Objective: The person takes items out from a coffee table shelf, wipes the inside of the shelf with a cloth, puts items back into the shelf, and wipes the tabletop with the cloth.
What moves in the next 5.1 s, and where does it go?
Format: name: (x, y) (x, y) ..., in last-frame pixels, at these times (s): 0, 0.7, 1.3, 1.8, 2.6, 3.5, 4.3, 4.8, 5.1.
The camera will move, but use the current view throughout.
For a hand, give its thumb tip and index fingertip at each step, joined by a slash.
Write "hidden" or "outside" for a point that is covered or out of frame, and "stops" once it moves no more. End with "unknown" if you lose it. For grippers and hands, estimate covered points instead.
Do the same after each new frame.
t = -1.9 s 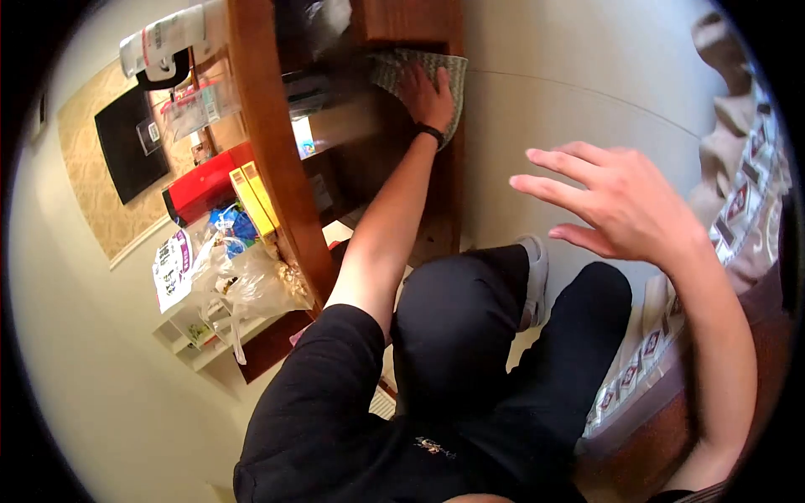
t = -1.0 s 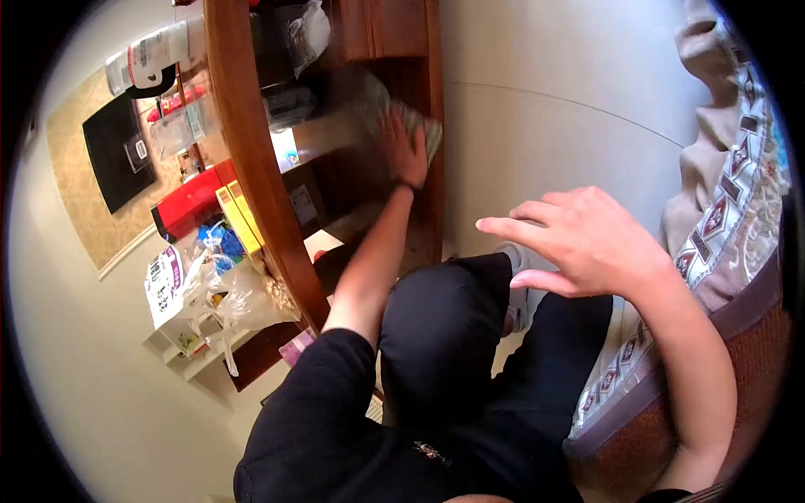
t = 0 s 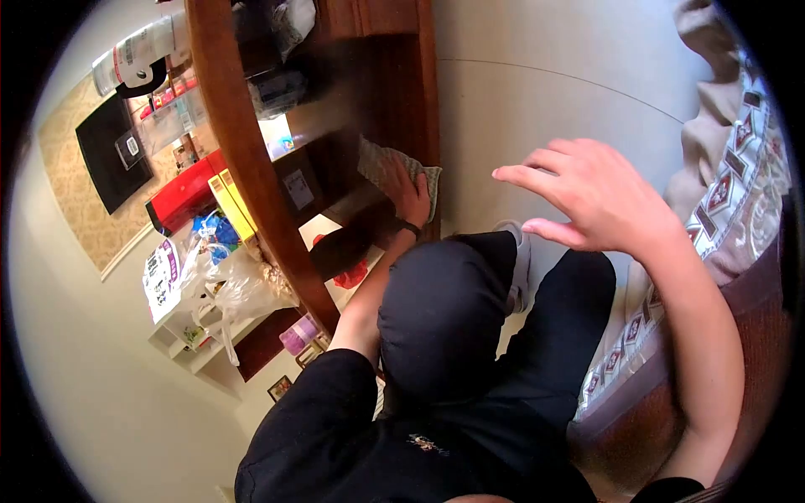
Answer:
green patterned cloth: (395, 174) (394, 174) (396, 173) (358, 153) (341, 152) (360, 210) (405, 223) (406, 164) (368, 166)
left hand: (422, 170)/(392, 154) (418, 189)/(400, 174) (410, 152)/(383, 142) (364, 134)/(352, 129) (355, 138)/(345, 130) (363, 194)/(353, 194) (421, 213)/(400, 205) (439, 181)/(418, 157) (384, 153)/(369, 141)
right hand: (537, 224)/(516, 172) (460, 205)/(452, 170) (536, 165)/(520, 136) (544, 166)/(529, 138) (541, 169)/(527, 142) (548, 168)/(532, 138) (538, 166)/(527, 139) stops

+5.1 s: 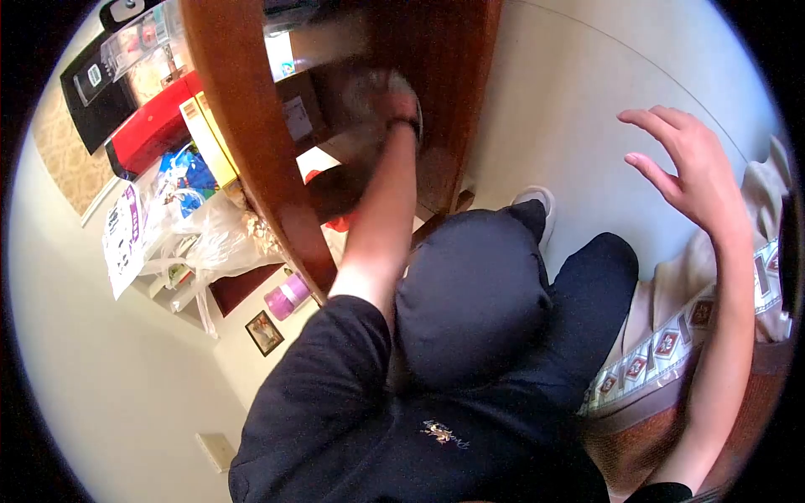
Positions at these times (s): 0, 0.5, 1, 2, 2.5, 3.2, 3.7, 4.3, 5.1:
green patterned cloth: (384, 98) (395, 74) (405, 150) (358, 11) outside (412, 43) outside (408, 147) (406, 186)
left hand: (406, 86)/(389, 70) (412, 70)/(393, 54) (424, 136)/(400, 121) outside outside (363, 30)/(358, 16) (489, 0)/outside (423, 145)/(400, 133) (419, 182)/(404, 177)

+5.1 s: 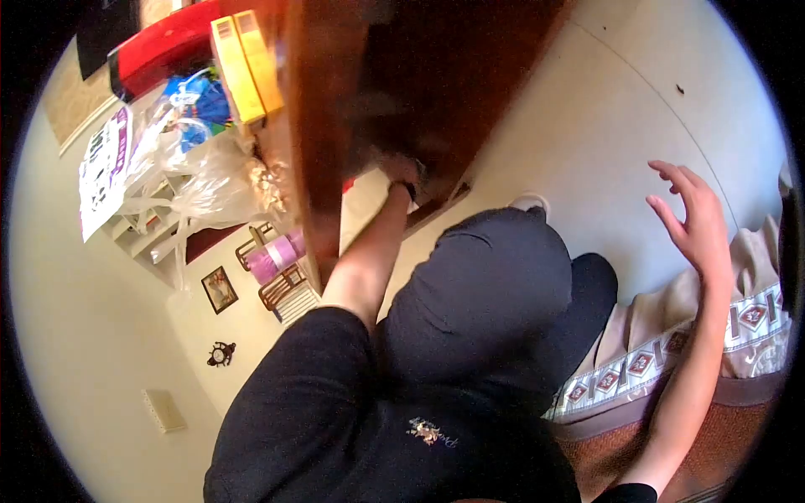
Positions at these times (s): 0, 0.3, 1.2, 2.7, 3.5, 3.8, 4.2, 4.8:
green patterned cloth: (402, 166) (438, 138) (474, 118) (567, 42) (628, 273) (512, 300) (409, 409) hidden
left hand: (417, 164)/(401, 156) (478, 145)/(443, 133) (520, 156)/(478, 117) (562, 15)/outside (483, 390)/(510, 407) (390, 358)/(402, 363) (216, 428)/(220, 425) (41, 248)/(58, 189)
right hand: (655, 198)/(658, 165) (654, 197)/(657, 162) (653, 202)/(656, 166) (663, 206)/(672, 175) (652, 405)/(678, 379) (655, 399)/(682, 370) (550, 439)/(575, 400) (154, 16)/(161, 57)

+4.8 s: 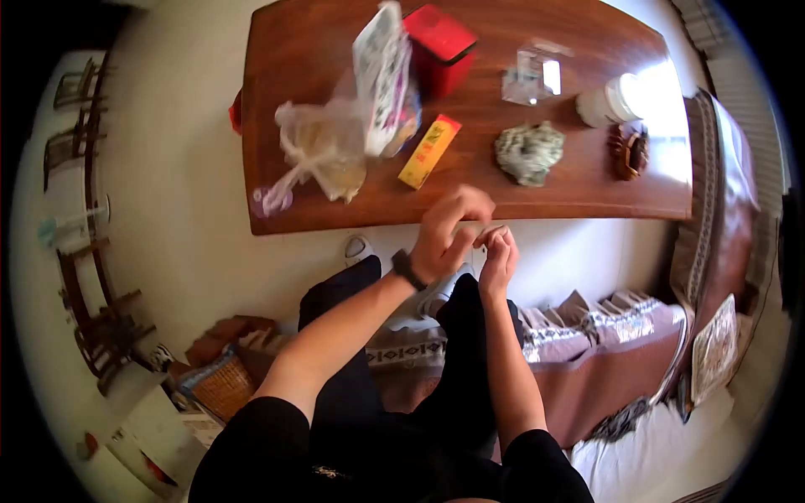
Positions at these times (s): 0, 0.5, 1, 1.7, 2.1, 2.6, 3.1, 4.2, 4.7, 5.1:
white and purple labeled snack pouch: (386, 86) (386, 86) (386, 86) (393, 305) (408, 321) (462, 197) (494, 178) (486, 198) stops
red rectangular tin: (438, 48) (438, 48) (438, 48) (438, 48) (438, 48) (438, 48) (438, 48) (444, 46) (445, 235) (409, 275)
left hand: (476, 226)/(482, 218) (353, 418)/(365, 391) (312, 367)/(339, 354) (296, 358)/(323, 348) (274, 366)/(307, 352) (277, 356)/(312, 341) (289, 370)/(322, 343) (316, 384)/(341, 350) (319, 377)/(350, 344) (313, 373)/(344, 346)
right hand: (500, 233)/(491, 246) (438, 369)/(451, 372) (379, 261)/(403, 250) (432, 475)/(462, 439) (421, 349)/(433, 351) (474, 209)/(481, 217) (503, 186)/(510, 187) (427, 50)/(482, 25) (435, 288)/(488, 245) (412, 297)/(432, 271)

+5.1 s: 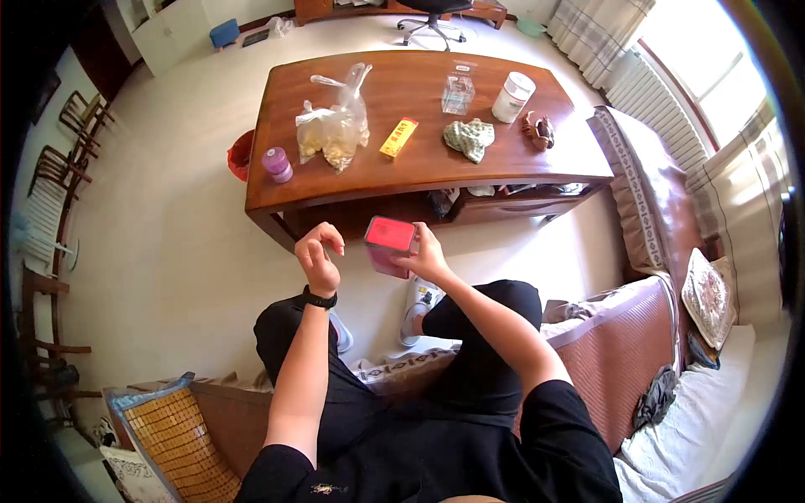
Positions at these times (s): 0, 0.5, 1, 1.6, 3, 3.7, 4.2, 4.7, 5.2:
red rectangular tin: (390, 246) (415, 207) stops
yellow carton: (399, 137) (399, 137) (399, 137) (399, 137) (312, 225) stops
small purple bottle: (277, 165) (277, 165) (277, 165) (277, 165) (277, 165) (288, 166) (364, 233) hidden hidden
left hand: (309, 240)/(339, 248) (322, 235)/(346, 244) (335, 236)/(359, 244) (318, 227)/(342, 235) (295, 246)/(307, 266) (295, 241)/(311, 263) (349, 269)/(356, 282) (310, 248)/(317, 270) (288, 245)/(321, 273)
right hand: (396, 257)/(412, 227) (413, 203)/(439, 193) (412, 214)/(419, 204) (415, 136)/(398, 123) (322, 234)/(320, 224) (284, 179)/(284, 148) (361, 246)/(363, 220) (322, 215)/(328, 201) (325, 240)/(323, 229)

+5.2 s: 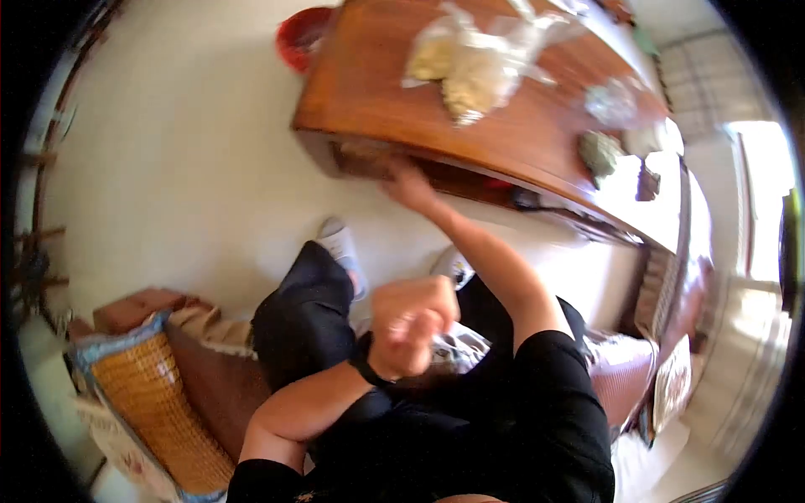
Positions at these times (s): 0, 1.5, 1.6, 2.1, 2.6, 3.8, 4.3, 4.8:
clear plastic bags of snacks: (472, 69) (481, 79) (506, 96) (450, 263) (426, 161) (501, 181) (501, 181) hidden
clear plastic box: (611, 102) (611, 102) (611, 102) (611, 102) (611, 102) (569, 56) (455, 32) (455, 32)
left hand: (427, 316)/(436, 329) (475, 275)/(472, 293) (490, 290)/(480, 301) (517, 384)/(492, 375) (462, 367)/(454, 366) (536, 317)/(515, 330) (519, 320)/(505, 334) (480, 279)/(475, 314)
right hand: (381, 185)/(383, 168) (512, 52)/(512, 37) (546, 64)/(547, 50) (460, 230)/(459, 223) (445, 148)/(459, 134) (565, 63)/(582, 43) (538, 53)/(584, 36) (651, 126)/(683, 143)

